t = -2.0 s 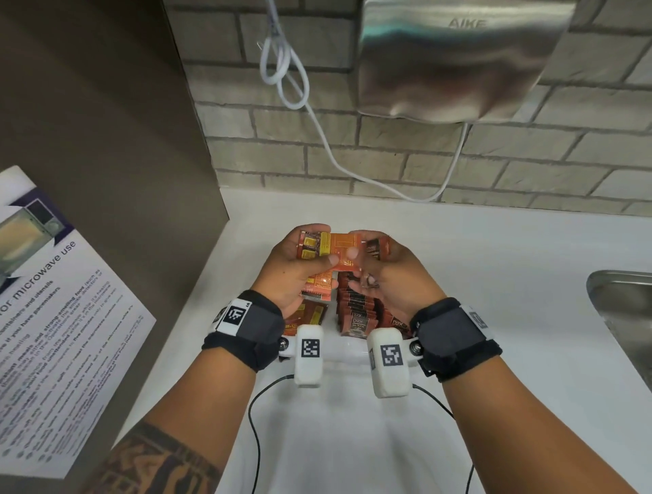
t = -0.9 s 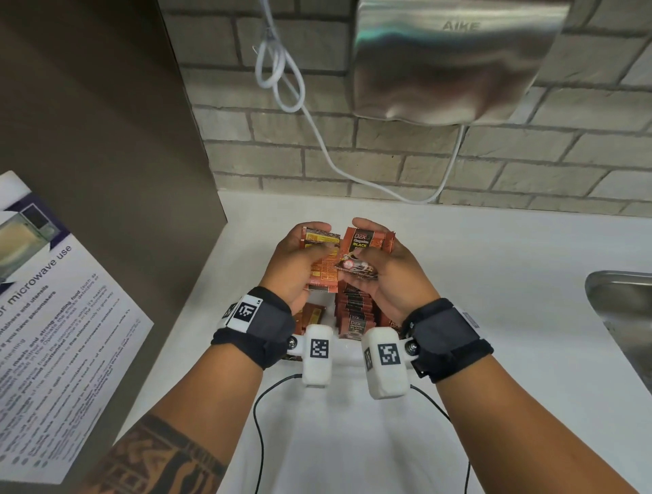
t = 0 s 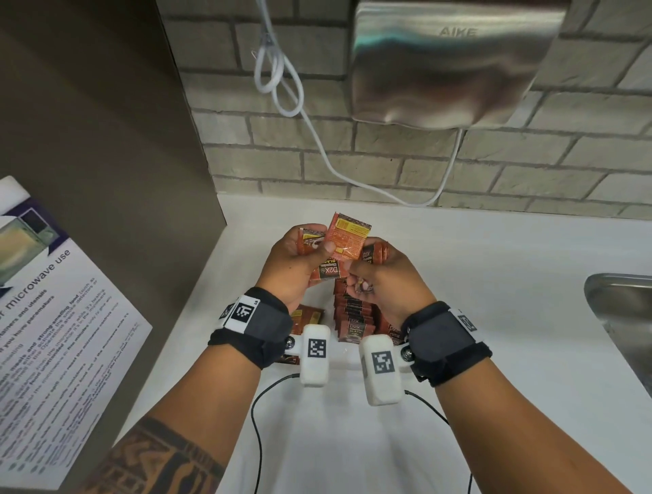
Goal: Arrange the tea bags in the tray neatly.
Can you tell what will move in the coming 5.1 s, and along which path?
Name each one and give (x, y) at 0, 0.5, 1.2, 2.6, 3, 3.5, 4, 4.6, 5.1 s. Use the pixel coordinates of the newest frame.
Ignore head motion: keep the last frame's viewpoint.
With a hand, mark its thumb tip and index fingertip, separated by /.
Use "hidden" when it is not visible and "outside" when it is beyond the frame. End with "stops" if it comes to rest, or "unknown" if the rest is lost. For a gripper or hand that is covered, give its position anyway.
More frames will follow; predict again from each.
bunch of orange and black sachets: (336, 247) (333, 260) (334, 258) (358, 259) (355, 266) (347, 275) (320, 248) (303, 247) (291, 235)
left hand: (332, 246)/(326, 233) (317, 245)/(321, 240) (319, 252)/(321, 232) (328, 263)/(323, 232) (336, 275)/(361, 234) (351, 293)/(370, 248) (326, 225)/(327, 216) (324, 254)/(327, 240) (310, 258)/(307, 223)
right hand: (344, 263)/(349, 251) (368, 253)/(351, 243) (352, 262)/(345, 239) (346, 263)/(346, 242) (336, 278)/(326, 269) (331, 266)/(324, 258) (324, 244)/(325, 231) (319, 238)/(317, 223) (315, 227)/(310, 230)

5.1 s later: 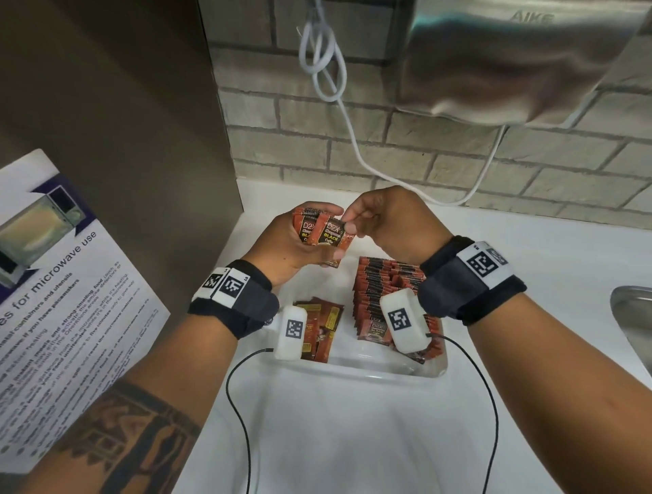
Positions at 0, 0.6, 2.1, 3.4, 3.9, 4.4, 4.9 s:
bunch of orange and black sachets: (322, 229) (335, 263) stops
left hand: (341, 254)/(338, 217) (333, 293)/(324, 294) (325, 289)/(325, 286) (325, 293)/(321, 296) (328, 296)/(319, 301) (333, 294)/(322, 298) (336, 288)/(332, 287)
right hand: (349, 222)/(344, 224) (351, 251)/(356, 255) (349, 243)/(349, 245) (347, 253)/(352, 257) (349, 254)/(353, 255) (351, 251)/(355, 253) (355, 240)/(351, 246)

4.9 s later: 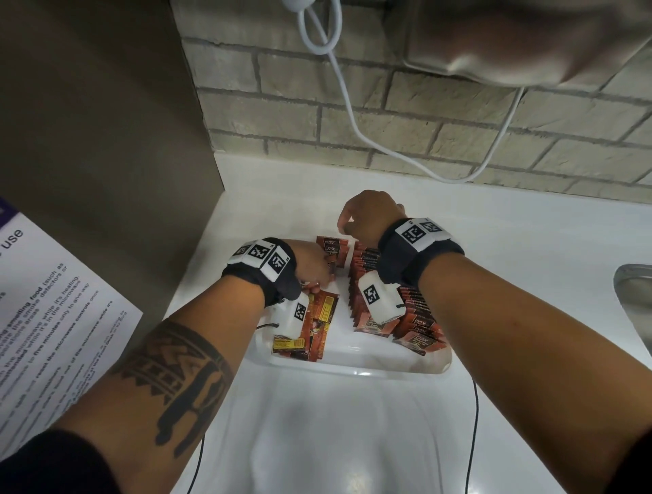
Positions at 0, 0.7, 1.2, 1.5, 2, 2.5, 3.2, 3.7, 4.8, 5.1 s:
bunch of orange and black sachets: (332, 251) (332, 239) (331, 254) (328, 249) (328, 250) (332, 251) (323, 226) (328, 255) stops
left hand: (330, 277)/(325, 276) (316, 243)/(304, 250) (326, 287)/(311, 291) (323, 285)/(318, 284) (319, 289)/(316, 288) (329, 280)/(320, 285) (333, 237)/(324, 237) (328, 287)/(311, 291) (332, 284)/(319, 291) (326, 287)/(319, 288)
right hand: (350, 223)/(346, 229) (348, 210)/(345, 213) (343, 240)/(342, 241) (339, 242)/(341, 241) (340, 242)/(340, 240) (348, 232)/(344, 236) (345, 221)/(346, 219) (343, 235)/(341, 239) (347, 236)/(347, 242) (352, 228)/(345, 235)

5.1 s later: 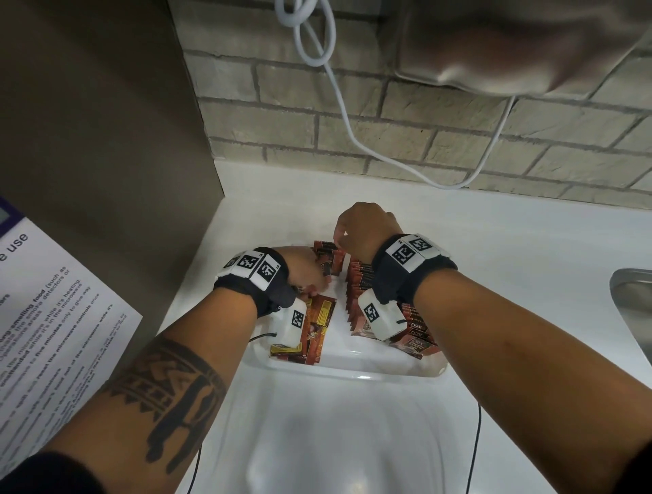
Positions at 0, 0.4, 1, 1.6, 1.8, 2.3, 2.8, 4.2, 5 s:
bunch of orange and black sachets: (328, 257) (323, 258) (325, 258) (321, 255) (321, 254) (327, 257) (317, 242) (324, 256) (330, 256)
left hand: (323, 291)/(317, 292) (320, 286)/(324, 282) (298, 269)/(280, 272) (320, 292)/(313, 295) (319, 289)/(316, 293) (316, 293)/(310, 297) (315, 275)/(337, 262) (319, 283)/(322, 279) (323, 278)/(324, 275)
right hand: (348, 233)/(342, 239) (333, 250)/(330, 247) (348, 243)/(338, 250) (337, 250)/(339, 253) (336, 248)/(339, 252) (344, 240)/(337, 247) (334, 231)/(332, 233) (339, 249)/(345, 251) (351, 233)/(344, 236)

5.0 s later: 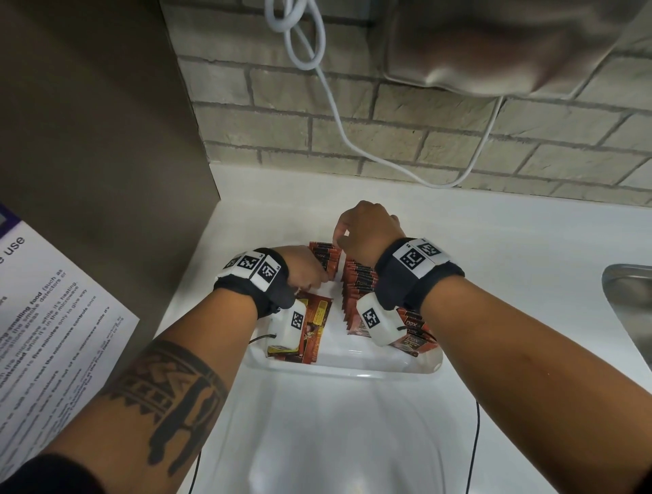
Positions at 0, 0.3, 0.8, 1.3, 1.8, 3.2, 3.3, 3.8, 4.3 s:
bunch of orange and black sachets: (325, 257) (327, 258) (327, 260) (327, 270) stops
bunch of orange and yellow sachets: (310, 329) (310, 329) (310, 329) (310, 329) (310, 329) (302, 330) (301, 329) (300, 316) (298, 315)
left hand: (319, 278)/(320, 276) (321, 275)/(320, 273) (313, 275)/(313, 276) (315, 276)/(309, 278) (291, 338)/(320, 283) (305, 332)/(300, 312) (304, 326)/(298, 313) (295, 312)/(291, 301) (293, 309)/(289, 299)
right hand: (345, 233)/(339, 236) (347, 237)/(341, 239) (350, 239)/(346, 241) (353, 237)/(345, 243) (326, 363)/(329, 370) (294, 360)/(310, 335) (295, 362)/(309, 332) (307, 355)/(313, 333) (332, 342)/(336, 345)

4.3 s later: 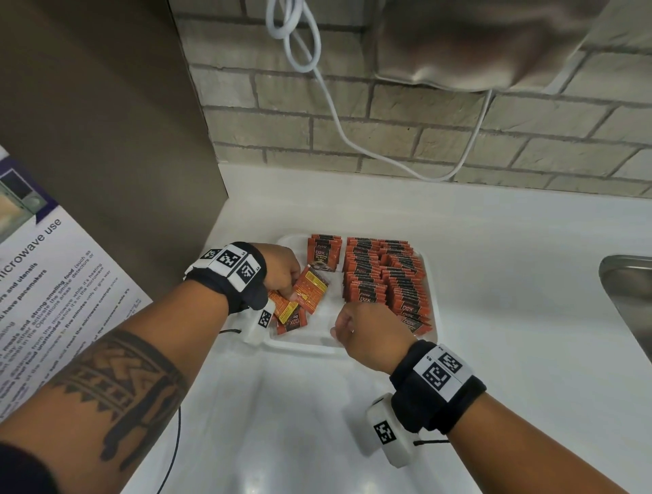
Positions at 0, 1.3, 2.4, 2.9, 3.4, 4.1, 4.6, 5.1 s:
bunch of orange and yellow sachets: (301, 299) (336, 224) (344, 213) (350, 212) (354, 203) (350, 200) (355, 207) (372, 195)
left hand: (296, 294)/(293, 286) (331, 209)/(331, 207) (348, 218)/(344, 190) (345, 198)/(349, 195) (362, 211)/(351, 191) (348, 199)/(347, 187) (349, 187)/(354, 190) (364, 202)/(377, 190)
right hand: (332, 324)/(336, 327) (388, 232)/(389, 222) (370, 219)/(381, 211) (384, 229)/(370, 212) (388, 226)/(383, 196) (386, 218)/(380, 194) (361, 220)/(369, 207) (378, 192)/(374, 198)

